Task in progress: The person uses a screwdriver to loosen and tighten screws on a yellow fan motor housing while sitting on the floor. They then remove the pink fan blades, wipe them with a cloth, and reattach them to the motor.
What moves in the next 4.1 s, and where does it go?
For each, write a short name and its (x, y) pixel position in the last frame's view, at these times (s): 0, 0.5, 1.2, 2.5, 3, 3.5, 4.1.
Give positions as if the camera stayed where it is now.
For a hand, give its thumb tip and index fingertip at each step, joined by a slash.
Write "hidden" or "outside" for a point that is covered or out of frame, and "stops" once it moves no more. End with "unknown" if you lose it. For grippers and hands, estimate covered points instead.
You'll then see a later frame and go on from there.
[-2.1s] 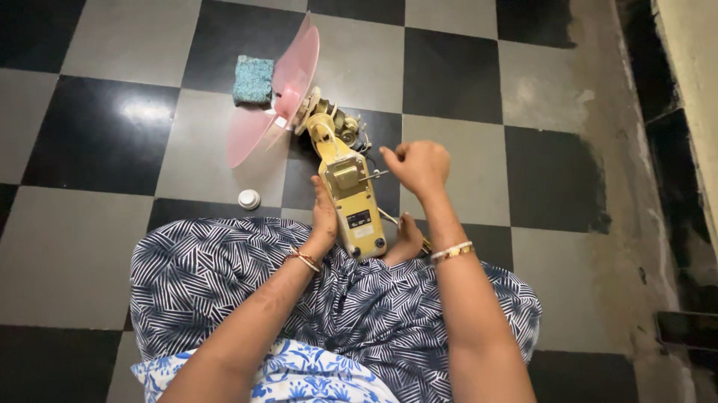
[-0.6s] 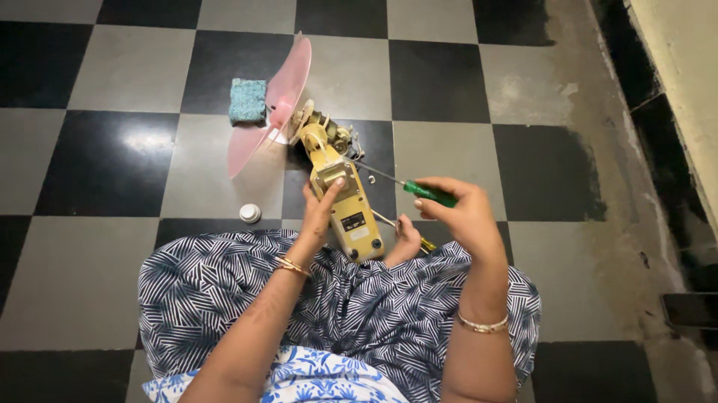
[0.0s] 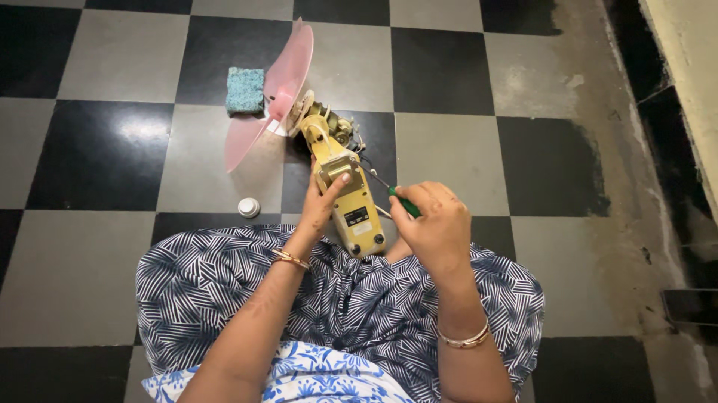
green-handled screwdriver: (394, 193) (389, 195) (376, 191) (391, 193) (349, 211) (350, 207) hidden
left hand: (345, 177)/(318, 154) (345, 178)/(322, 156) (348, 179)/(323, 155) (347, 179)/(348, 171) (347, 180)/(348, 173) (352, 181)/(348, 176) (346, 183)/(348, 181)
right hand: (394, 200)/(400, 193) (388, 201)/(392, 194) (388, 208)/(383, 195) (389, 203)/(401, 188) (355, 224)/(360, 216) (355, 220)/(362, 218) (331, 230)/(334, 208)

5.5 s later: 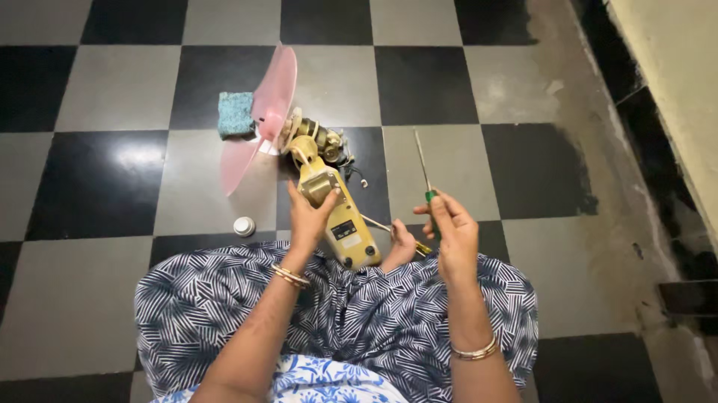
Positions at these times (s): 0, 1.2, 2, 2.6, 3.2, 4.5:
green-handled screwdriver: (430, 191) (394, 230) (386, 232) (388, 232) (385, 238) (371, 244)
left hand: (336, 195)/(288, 181) (299, 181)/(314, 180) (334, 192)/(316, 180) (334, 191)/(314, 186) (322, 187)/(314, 183) (293, 182)/(322, 190)
right hand: (438, 204)/(429, 194) (389, 233)/(395, 219) (380, 237)/(389, 230) (383, 237)/(391, 227) (385, 247)/(389, 231) (376, 254)/(378, 244)

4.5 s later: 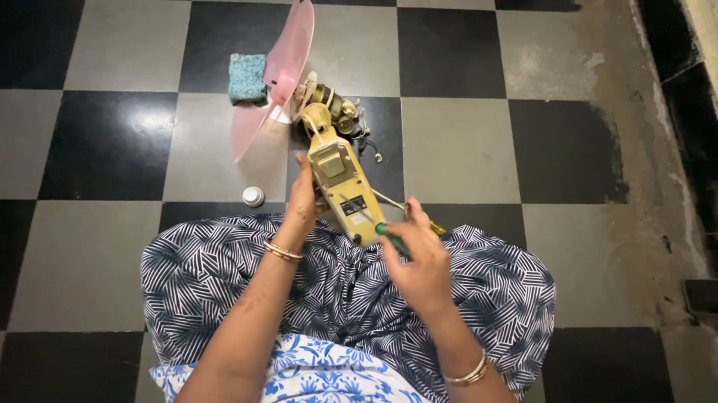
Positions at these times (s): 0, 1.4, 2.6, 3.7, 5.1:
green-handled screwdriver: (380, 228) (348, 224) (366, 229) (364, 250) (343, 240)
left hand: (299, 155)/(331, 166) (321, 184)/(325, 173) (324, 183)/(328, 174) (321, 179)/(330, 175) (341, 198)/(328, 174)
right hand: (385, 239)/(388, 228) (348, 233)/(356, 222) (374, 230)/(363, 233) (363, 238)/(363, 236) (361, 260)/(328, 266)

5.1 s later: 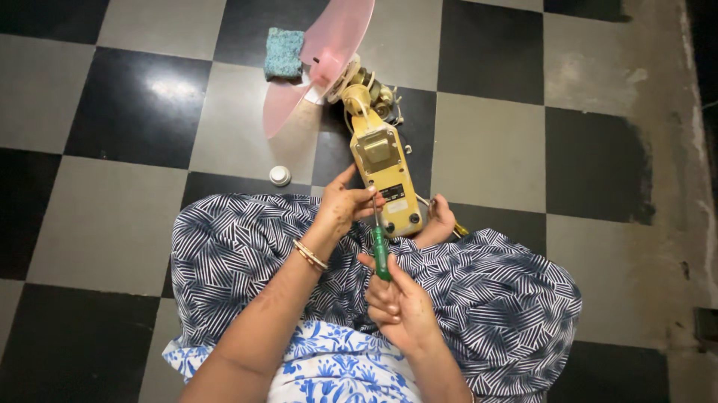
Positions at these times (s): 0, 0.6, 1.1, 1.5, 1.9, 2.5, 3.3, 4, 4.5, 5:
yellow fan with pink blades: (370, 134) (388, 122) (386, 124) stops
green-handled screwdriver: (378, 232) (411, 219) (426, 213) (422, 206) (412, 215) (415, 213) (411, 222) stops
left hand: (373, 190)/(360, 164) (374, 153)/(380, 155) (376, 153)/(385, 147) (371, 156)/(383, 151) stops
right hand: (395, 254)/(360, 257) (425, 243)/(410, 252) (436, 239)/(442, 210) (432, 215)/(449, 185) (409, 229)/(411, 208) (408, 234)/(418, 227) (409, 237)/(416, 220) stops

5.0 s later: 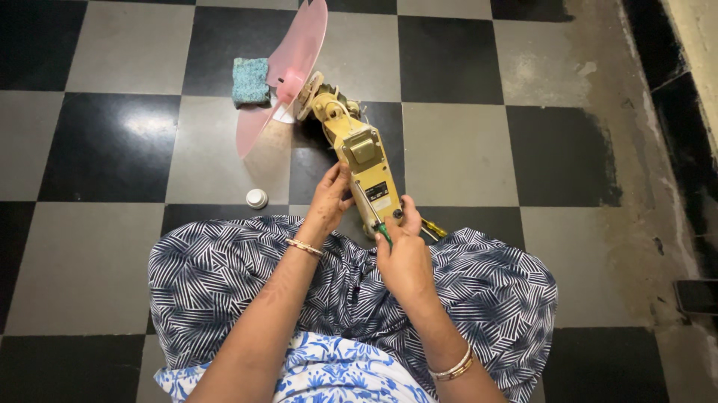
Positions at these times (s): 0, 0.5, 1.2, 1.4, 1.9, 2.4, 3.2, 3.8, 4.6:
green-handled screwdriver: (379, 225) (381, 224) (380, 222) (373, 212) (385, 217) (372, 201) (389, 202) (442, 208) (378, 174)
left hand: (343, 166)/(352, 160) (343, 165)/(352, 158) (344, 166)/(353, 159) (344, 166)/(353, 160) (344, 168)/(353, 163) (344, 168)/(350, 164) (339, 167)/(348, 164) (353, 182)/(341, 194) (351, 190)/(357, 181)
right hand: (380, 235)/(385, 222) (381, 236)/(387, 219) (379, 232)/(384, 220) (381, 221)/(377, 219) (387, 219)/(378, 204) (384, 232)/(381, 213) (386, 211)/(390, 202) (446, 193)/(437, 194) (359, 207)/(400, 175)

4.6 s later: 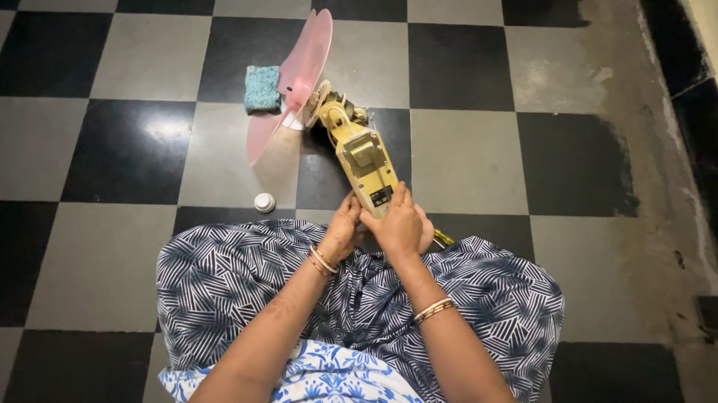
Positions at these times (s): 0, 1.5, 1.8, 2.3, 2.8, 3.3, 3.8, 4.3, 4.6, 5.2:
green-handled screwdriver: (383, 181) (425, 210) (417, 199) (362, 186) (373, 179) (384, 179) (386, 185) (359, 186) (357, 182) (407, 183)
left hand: (356, 197)/(362, 187) (377, 199)/(371, 182) (374, 205)/(364, 184) (367, 202)/(361, 180) (367, 207)/(363, 183) (373, 207)/(364, 182) (375, 204)/(364, 182) (372, 203)/(368, 184) (378, 196)/(373, 181) (387, 205)/(372, 182)
right hand: (363, 213)/(404, 182) (414, 209)/(415, 197) (399, 206)/(400, 198) (358, 183)/(369, 179) (360, 182)/(366, 183) (379, 182)/(387, 180) (383, 193)/(382, 175) (360, 192)/(372, 184) (362, 188)/(380, 187) (401, 187)/(415, 170)

